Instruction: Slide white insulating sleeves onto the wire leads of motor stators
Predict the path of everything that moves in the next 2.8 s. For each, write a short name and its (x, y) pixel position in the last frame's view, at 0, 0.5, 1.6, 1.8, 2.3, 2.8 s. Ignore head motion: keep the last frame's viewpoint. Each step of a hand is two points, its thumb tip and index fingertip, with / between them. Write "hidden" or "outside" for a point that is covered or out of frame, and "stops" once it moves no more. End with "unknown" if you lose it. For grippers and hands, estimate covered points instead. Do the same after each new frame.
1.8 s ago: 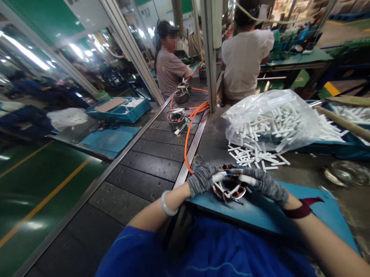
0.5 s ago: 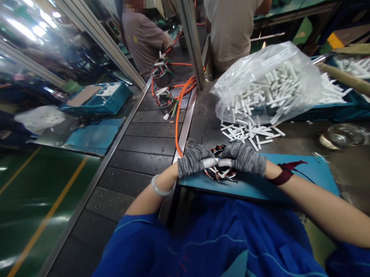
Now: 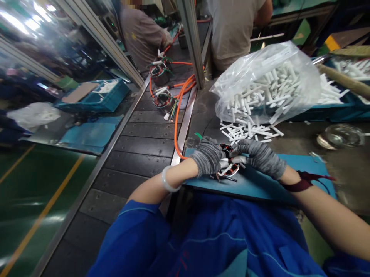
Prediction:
motor stator with orange cable: (225, 162) (223, 161) (214, 156) stops
left hand: (228, 164)/(219, 157) (205, 178)/(214, 153) (204, 170)/(212, 160) (205, 169)/(214, 161) (211, 166)/(217, 155) (214, 167)/(218, 162)
right hand: (234, 158)/(232, 156) (246, 162)/(246, 158) (238, 165)/(235, 159) (235, 160)/(228, 155) (238, 146)/(230, 144) (245, 150)/(245, 146)

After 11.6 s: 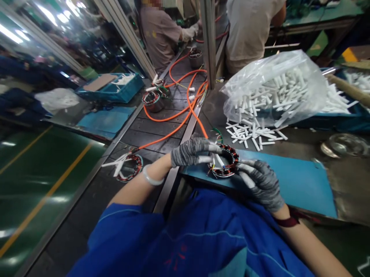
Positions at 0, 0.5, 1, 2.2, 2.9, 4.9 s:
motor stator with orange cable: (224, 162) (222, 164) (230, 166) (233, 164) (230, 155) (229, 156)
white insulating sleeve: hidden hidden hidden hidden (262, 162) (250, 165)
left hand: (212, 157)/(223, 151) (223, 154)/(225, 149) unknown
right hand: (240, 170)/(233, 164) (229, 165)/(226, 149) (230, 162)/(227, 160) (248, 175)/(246, 173) (263, 163)/(263, 158) (255, 166)/(250, 163)

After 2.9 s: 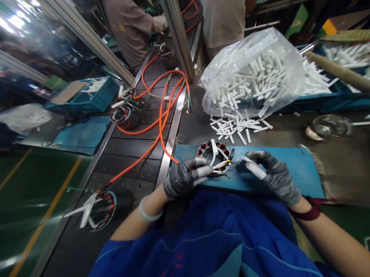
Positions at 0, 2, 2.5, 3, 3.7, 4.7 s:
white insulating sleeve: (247, 160) (235, 166) (236, 166) (240, 155) stops
white insulating sleeve: hidden hidden hidden hidden (248, 168) (224, 171)
left hand: (205, 176)/(209, 167) (210, 175)/(217, 159) (212, 173)/(209, 161) (219, 171)/(216, 160) (219, 172)/(215, 162) (220, 174)/(216, 162)
right hand: (248, 161)/(249, 155) (239, 167)/(235, 162) (220, 177)/(215, 180) unknown

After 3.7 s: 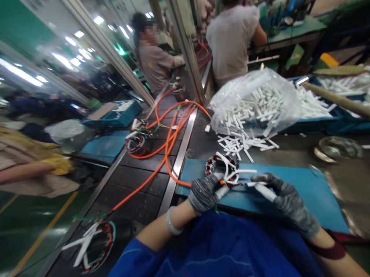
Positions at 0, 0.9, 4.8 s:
motor stator with orange cable: (223, 171) (217, 175) (96, 240)
motor stator with orange cable: (138, 145) (138, 145) (131, 164)
white insulating sleeve: (256, 184) (231, 185) hidden
left hand: (227, 186)/(223, 176) (227, 188)/(223, 176) (145, 163)/(140, 161)
right hand: (259, 189)/(255, 181) (237, 187)/(234, 190) unknown

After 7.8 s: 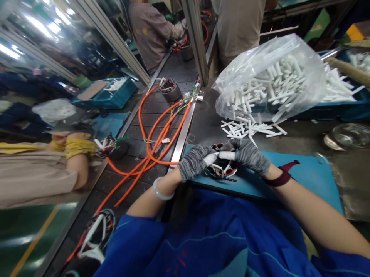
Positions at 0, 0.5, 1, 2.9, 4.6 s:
left hand: (216, 155)/(217, 159) (215, 159)/(219, 162) (232, 159)/(225, 158) (206, 175)/(212, 162) (211, 173)/(223, 163)
right hand: (218, 156)/(222, 155) (222, 156)/(220, 155) (235, 156)/(234, 153) unknown

